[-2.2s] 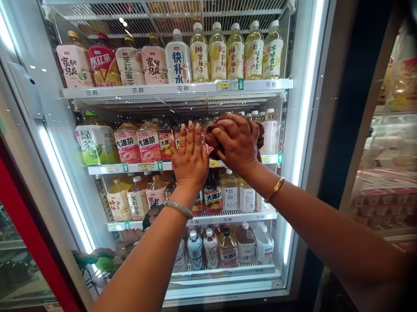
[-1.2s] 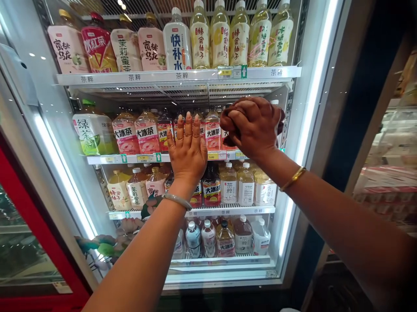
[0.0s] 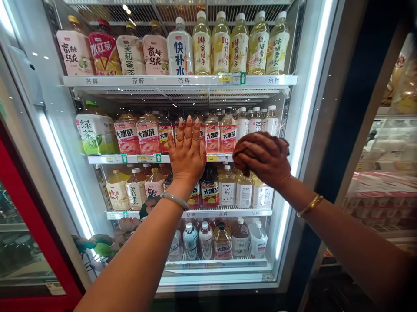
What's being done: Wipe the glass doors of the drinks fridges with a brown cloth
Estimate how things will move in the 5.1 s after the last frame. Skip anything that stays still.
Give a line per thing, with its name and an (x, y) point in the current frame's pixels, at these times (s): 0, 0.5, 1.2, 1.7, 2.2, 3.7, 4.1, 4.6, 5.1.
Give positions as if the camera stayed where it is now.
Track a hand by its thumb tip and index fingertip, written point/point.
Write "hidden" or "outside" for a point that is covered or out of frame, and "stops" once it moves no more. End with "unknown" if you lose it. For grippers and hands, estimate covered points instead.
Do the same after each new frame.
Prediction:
brown cloth: (259, 153) (244, 177) (249, 210) (248, 207) (248, 205) (215, 203) (211, 201) (192, 198) (184, 198)
left hand: (201, 144)/(198, 121) (207, 166)/(199, 145) (210, 199)/(206, 184) (212, 200)/(208, 186) (221, 203)/(215, 188) (226, 205)/(227, 198) (223, 205)/(222, 196) (206, 198)/(200, 189) (197, 197)/(189, 187)
right hand: (246, 159)/(239, 156) (235, 182)/(226, 179) (240, 213)/(233, 212) (237, 211)/(233, 209) (237, 210)/(234, 205) (242, 199)/(239, 186) (237, 202)/(235, 189) stops

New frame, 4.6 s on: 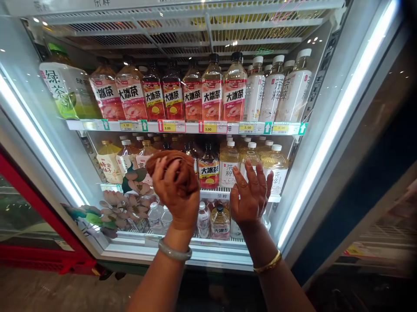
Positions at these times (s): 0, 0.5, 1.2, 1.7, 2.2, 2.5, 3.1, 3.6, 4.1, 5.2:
brown cloth: (173, 172) (161, 172) (209, 184) (187, 178) (165, 172) (212, 184) (204, 179) (213, 185) (218, 190) (214, 180)
left hand: (194, 175)/(182, 161) (183, 174)/(166, 158) (221, 194)/(223, 183) (208, 187)/(201, 174) (188, 177)/(175, 162) (223, 195)/(225, 183) (217, 190)/(218, 178) (225, 194)/(229, 183) (228, 197)/(229, 185) (225, 191)/(229, 180)
right hand: (236, 185)/(234, 169) (236, 185)/(233, 169) (236, 186)/(234, 169) (237, 186)/(234, 169) (237, 187)/(234, 170) (236, 187)/(234, 170) (237, 187)/(234, 171) (237, 187)/(234, 172) (238, 188)/(234, 171) (248, 184)/(245, 166)

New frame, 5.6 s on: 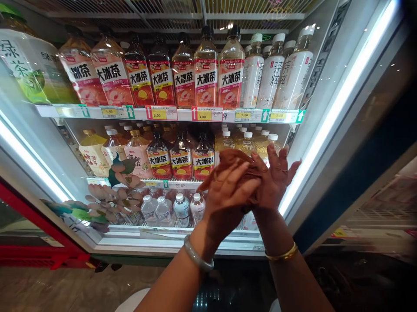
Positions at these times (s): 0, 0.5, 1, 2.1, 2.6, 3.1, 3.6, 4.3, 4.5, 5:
brown cloth: (235, 176) (235, 171) (226, 167) (255, 178) (237, 171) (228, 169) (219, 167) (255, 198) (229, 177) (206, 161)
left hand: (244, 187)/(250, 177) (247, 182)/(251, 172) (244, 182)/(246, 174) (268, 191)/(273, 182) (257, 183)/(259, 173) unknown
right hand: (255, 171)/(254, 153) (260, 172)/(262, 151) (263, 168)/(261, 151) (279, 165)/(287, 146) (280, 170)/(286, 147) (283, 173)/(290, 149) (283, 174)/(289, 149) (283, 174)/(289, 150) (282, 173)/(290, 149) (266, 177)/(275, 153)

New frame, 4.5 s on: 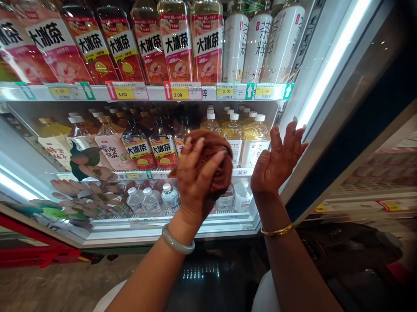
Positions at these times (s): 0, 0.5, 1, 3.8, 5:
brown cloth: (207, 162) (176, 145) (188, 146) hidden (163, 159)
left hand: (220, 171)/(223, 157) (203, 156)/(193, 134) (207, 157)/(203, 137) unknown
right hand: (264, 155)/(273, 127) (248, 160)/(257, 132) (244, 160)/(256, 132) (228, 158)/(227, 139) (173, 158)/(176, 136)

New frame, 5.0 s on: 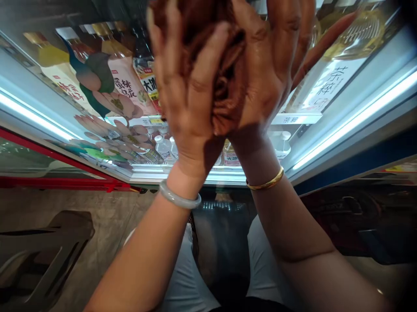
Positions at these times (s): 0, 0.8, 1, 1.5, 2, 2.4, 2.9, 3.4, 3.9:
brown cloth: (205, 61) (184, 71) (179, 74) (174, 84) (169, 98) (107, 77) (170, 83) (143, 45) (190, 15)
right hand: (235, 42)/outside (236, 54)/outside (231, 53)/(212, 8) (227, 67)/(203, 14) (224, 67)/(207, 20) (223, 64)/(206, 20) (229, 54)/(216, 1) (258, 47)/outside (311, 32)/outside

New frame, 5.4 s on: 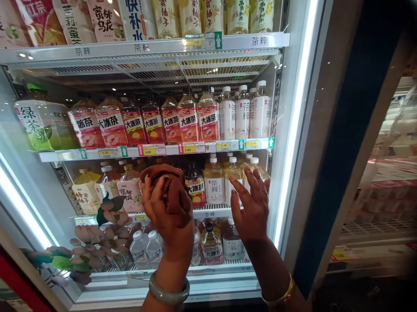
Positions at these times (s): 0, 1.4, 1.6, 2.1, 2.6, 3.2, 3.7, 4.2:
brown cloth: (167, 193) (205, 199) (195, 195) (172, 191) (196, 197) (231, 208) (233, 203) (237, 200)
left hand: (191, 193)/(170, 177) (217, 203)/(213, 188) (209, 199)/(204, 186) (194, 193)/(183, 178) (214, 200)/(209, 186) (235, 215)/(237, 200) (242, 213)/(242, 196) (244, 210)/(246, 194)
right hand: (236, 191)/(231, 178) (242, 193)/(235, 178) (241, 193)/(235, 177) (238, 195)/(240, 177) (240, 192)/(242, 175) (242, 195)/(245, 175) (248, 196)/(249, 174) (250, 196)/(253, 175)

